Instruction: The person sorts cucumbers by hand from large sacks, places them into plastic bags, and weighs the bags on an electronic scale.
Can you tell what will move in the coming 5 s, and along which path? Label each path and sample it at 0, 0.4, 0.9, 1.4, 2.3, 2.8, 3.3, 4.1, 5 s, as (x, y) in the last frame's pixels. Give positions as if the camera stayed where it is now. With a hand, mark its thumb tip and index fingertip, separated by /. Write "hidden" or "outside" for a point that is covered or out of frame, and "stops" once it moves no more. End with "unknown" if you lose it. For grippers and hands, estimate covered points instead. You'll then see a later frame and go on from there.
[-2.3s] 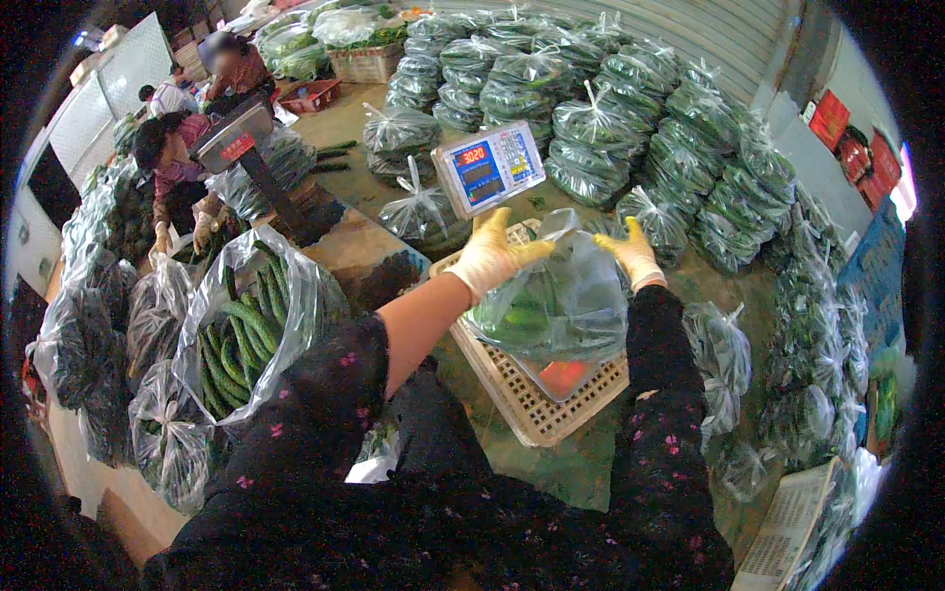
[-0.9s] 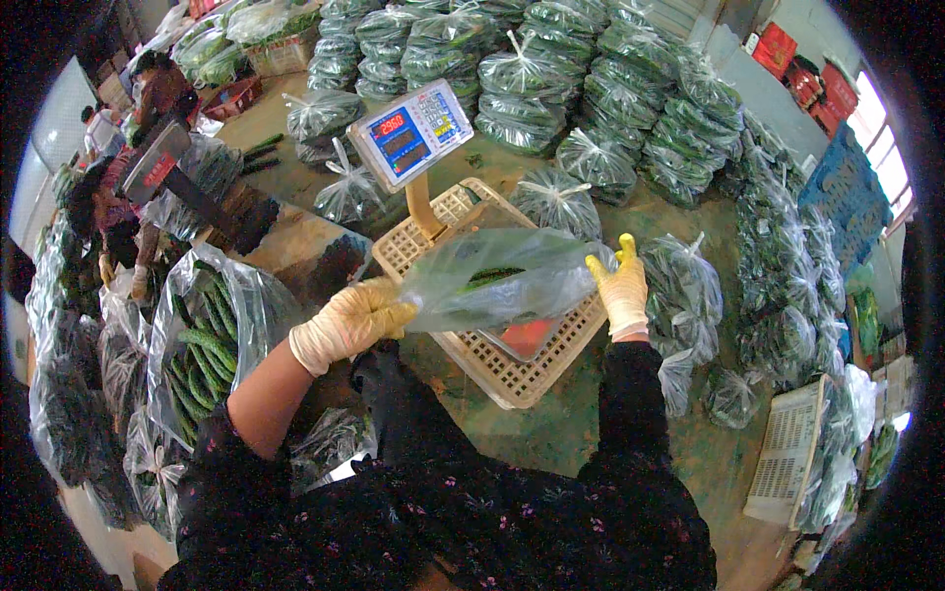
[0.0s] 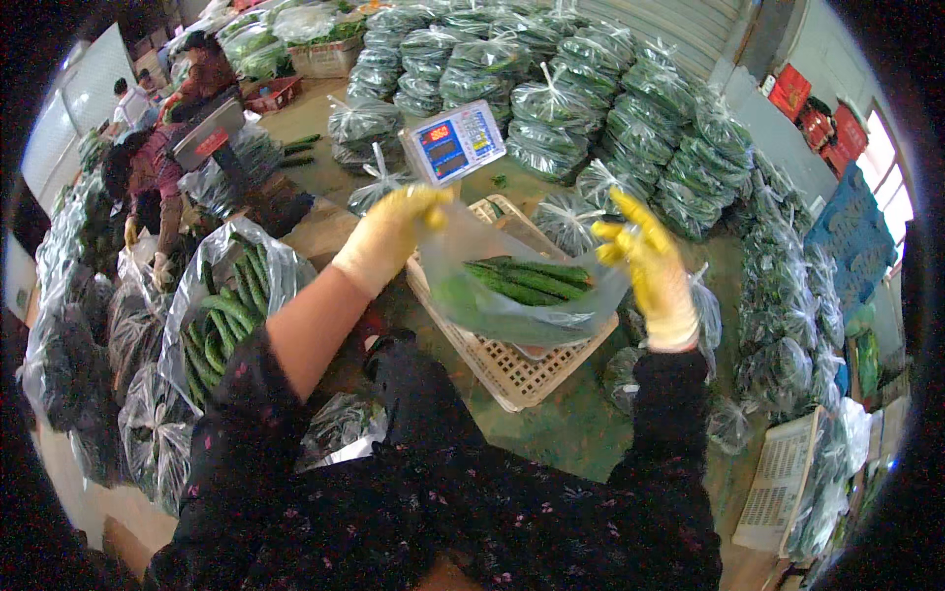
clear bag of cucumbers: (520, 288) (536, 283) (552, 293) (532, 297) (514, 313) (520, 305) (524, 306) (513, 294) (519, 283)
left hand: (444, 197)/(459, 197) (452, 142)/(465, 143) (533, 226)/(530, 219) (479, 257)/(483, 247) (520, 262)/(521, 254) (521, 232)/(532, 226) (542, 214)/(561, 192) (494, 226)/(490, 231) (506, 210)/(514, 185)
right hand: (652, 227)/(639, 195) (664, 178)/(658, 156) (502, 230)/(501, 227) (529, 204)/(529, 205) (505, 228)/(503, 213) (535, 223)/(544, 223) (538, 201)/(539, 186) (573, 224)/(571, 228) (586, 185)/(580, 190)

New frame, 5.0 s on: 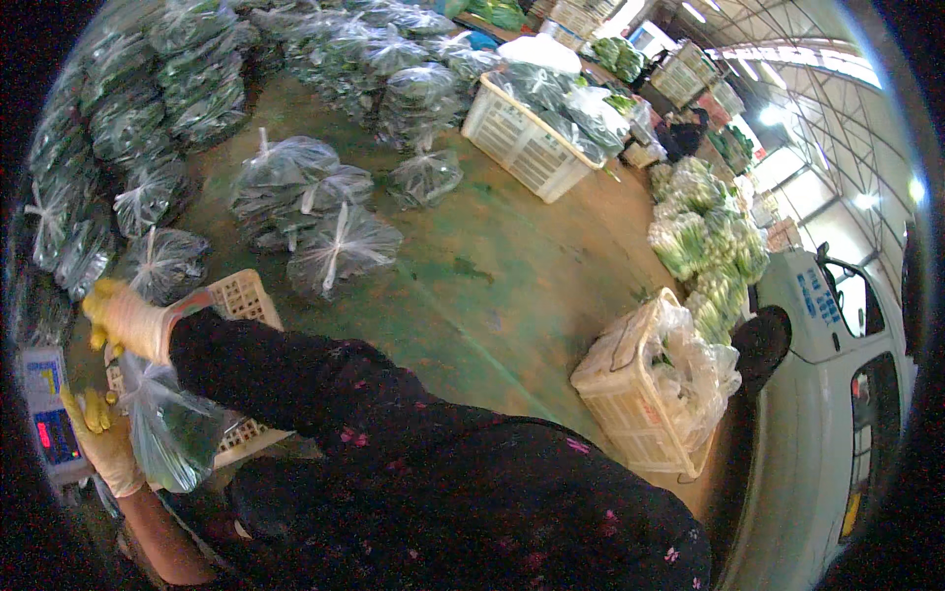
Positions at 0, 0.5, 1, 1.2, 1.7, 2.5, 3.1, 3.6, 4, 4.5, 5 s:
clear bag of cucumbers: (174, 421) (180, 400) (188, 398) (187, 402) (186, 398) (180, 412) (186, 402) (240, 409) (362, 341) (309, 233) (288, 327)
left hand: (105, 407)/(83, 386) (122, 434)/(118, 422) (102, 381)/(117, 361) (132, 391)/(137, 367) (146, 392)/(148, 383) (144, 400)/(141, 406) (172, 430)/(172, 428) (194, 478)/(208, 487) (217, 535)/(235, 545) (234, 566)/(245, 566) outside
right hand: (85, 310)/(89, 316) (162, 303)/(165, 309) (134, 410)/(134, 404) (115, 358)/(121, 372) (156, 369)/(163, 377) (121, 377)/(122, 371) (186, 409)/(164, 393) (233, 411)/(235, 404) (357, 309)/(352, 310) (299, 198)/(296, 190) outside

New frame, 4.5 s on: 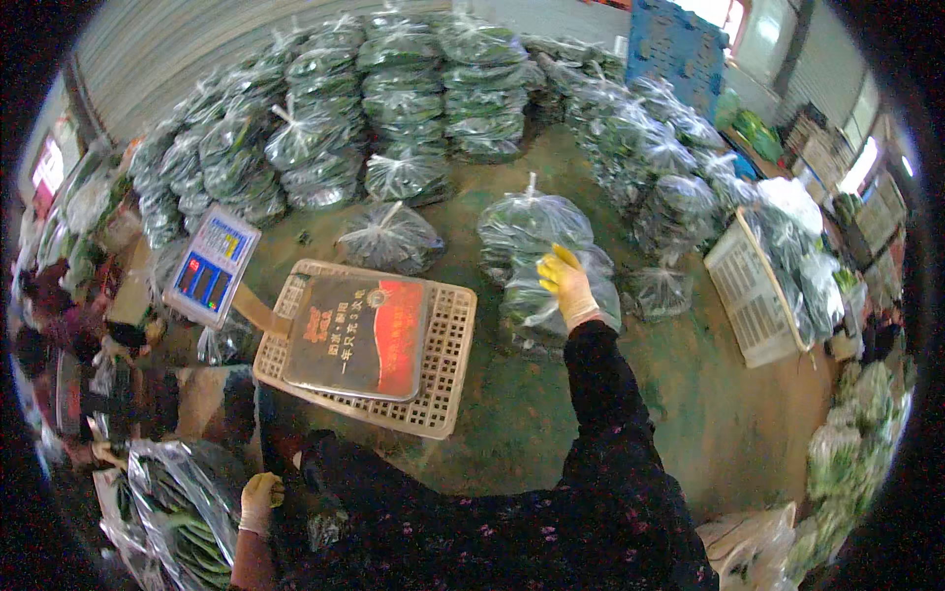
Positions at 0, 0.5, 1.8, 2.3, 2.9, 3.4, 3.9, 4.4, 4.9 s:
clear bag of cucumbers: (549, 295) (492, 371) stops
clear plastic bag: hidden (363, 572) outside outside outside outside outside (287, 583) outside
left hand: (270, 471)/(279, 479) (307, 568)/(316, 564) (327, 589)/(329, 588) outside outside unknown
right hand: (556, 260)/(555, 251) (289, 531)/(279, 529) (336, 580)/(294, 567) (222, 516)/(235, 518) outside (323, 577)/(329, 575) outside (248, 550)/(249, 551) (261, 587)/(267, 586)

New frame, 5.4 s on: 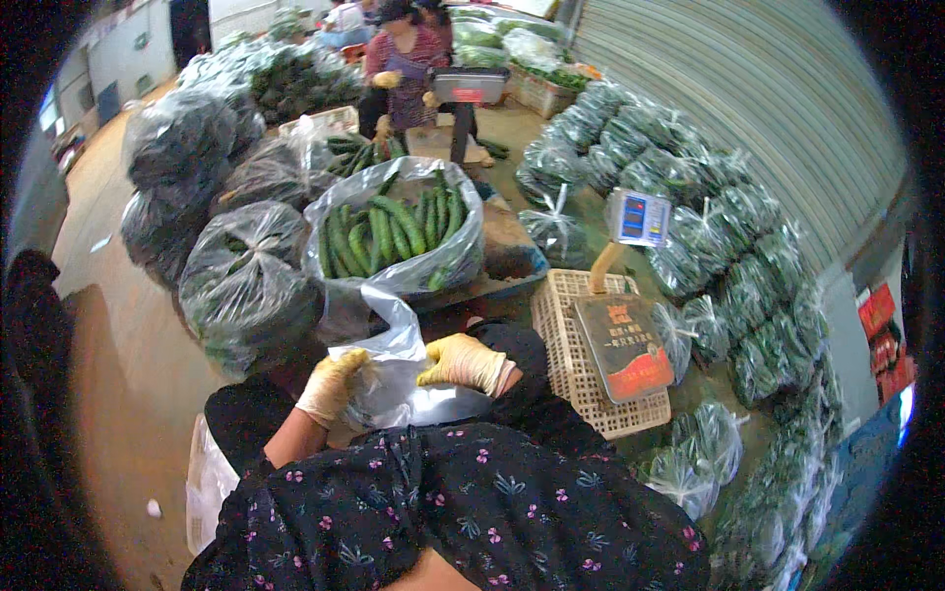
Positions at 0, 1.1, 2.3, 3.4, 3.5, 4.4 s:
clear plastic bag: (396, 369) (361, 363) (393, 352) (348, 320) (356, 323) (356, 302)
left hand: (357, 349)/(370, 355) (347, 348)/(360, 348) (336, 336)/(348, 360) (308, 278)/(337, 284) (303, 273)/(331, 281) (318, 288)/(352, 296)
right hand: (414, 383)/(421, 369) (366, 364)/(374, 360) (431, 301)/(427, 285) (393, 363)/(385, 355) (411, 384)/(408, 377) (403, 251)/(408, 252)

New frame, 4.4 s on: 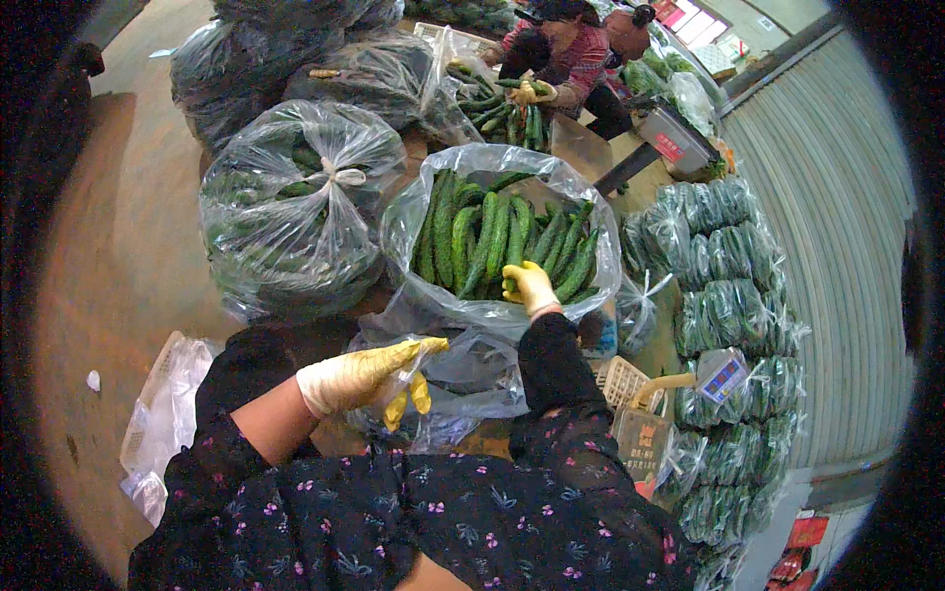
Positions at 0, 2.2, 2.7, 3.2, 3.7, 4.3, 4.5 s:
clear plastic bag: (458, 377) (451, 398) (455, 396) (462, 386) (465, 389) (452, 385) (444, 386)
handful of cucumbers: (517, 244) (527, 255) (420, 367) (452, 382) (440, 384) (431, 375) (429, 373)
left hand: (418, 343)/(446, 346) (392, 334)/(436, 340) (341, 297)/(419, 314) (389, 351)/(430, 361) (399, 359)/(437, 370) (384, 349)/(427, 357) (380, 347)/(425, 355)
right hand: (503, 268)/(505, 269) (511, 308)/(503, 286) (439, 412)/(436, 386) (504, 322)/(498, 308) (520, 338)/(520, 332) (520, 285)/(540, 278) (478, 268)/(489, 254)

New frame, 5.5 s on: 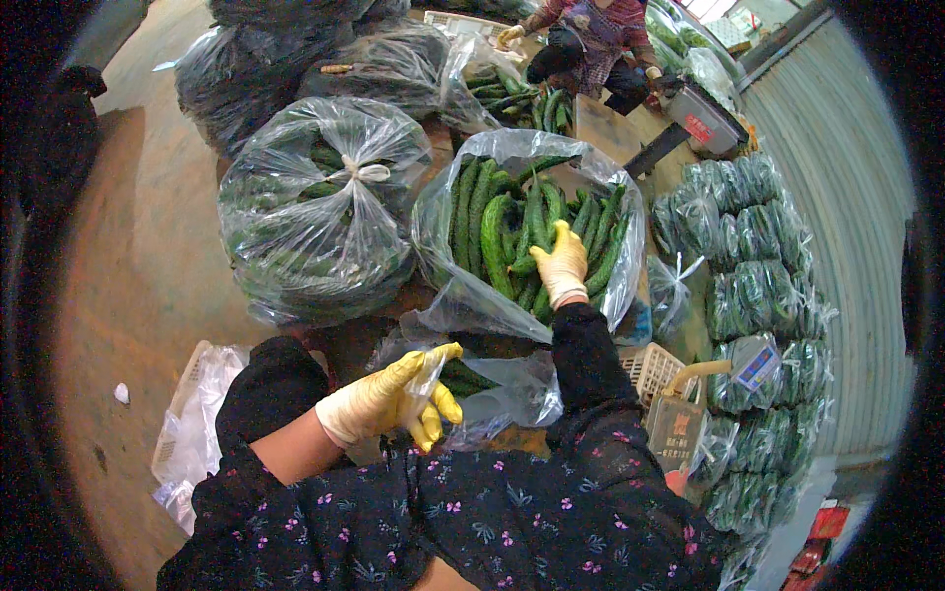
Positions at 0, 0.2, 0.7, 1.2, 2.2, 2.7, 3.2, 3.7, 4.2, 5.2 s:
clear plastic bag: (484, 392) (482, 398) (470, 399) (481, 395) (489, 393) (525, 365) (492, 334) (512, 319) (513, 334) (510, 346)
bunch of spare plastic bags: (195, 421) (195, 421) (195, 421) (195, 421) (195, 421) (195, 421) (221, 445) (237, 429) (203, 436) (217, 446)
handful of cucumbers: (467, 378) (480, 385) (474, 386) (478, 401) (484, 430) hidden hidden hidden hidden hidden
long green cucumber: (478, 214) (478, 214) (489, 211) (548, 246) (487, 387) hidden hidden hidden hidden hidden
left hand: (423, 352)/(469, 357) (424, 354)/(471, 359) (430, 356)/(474, 363) (416, 346)/(461, 349) (419, 337)/(466, 347) (394, 436)/(382, 386) (251, 464)/(224, 453) (252, 434)/(240, 417) (190, 445)/(182, 441) (266, 411)/(258, 404)
right hand: (547, 248)/(562, 233) (482, 272)/(495, 277) (461, 259)/(474, 264) (503, 305)/(480, 285) (504, 405)/(508, 393) (519, 418)/(522, 396) (533, 396)/(528, 385) (534, 383)/(537, 377) (543, 392)/(545, 382) (538, 411)/(536, 397)

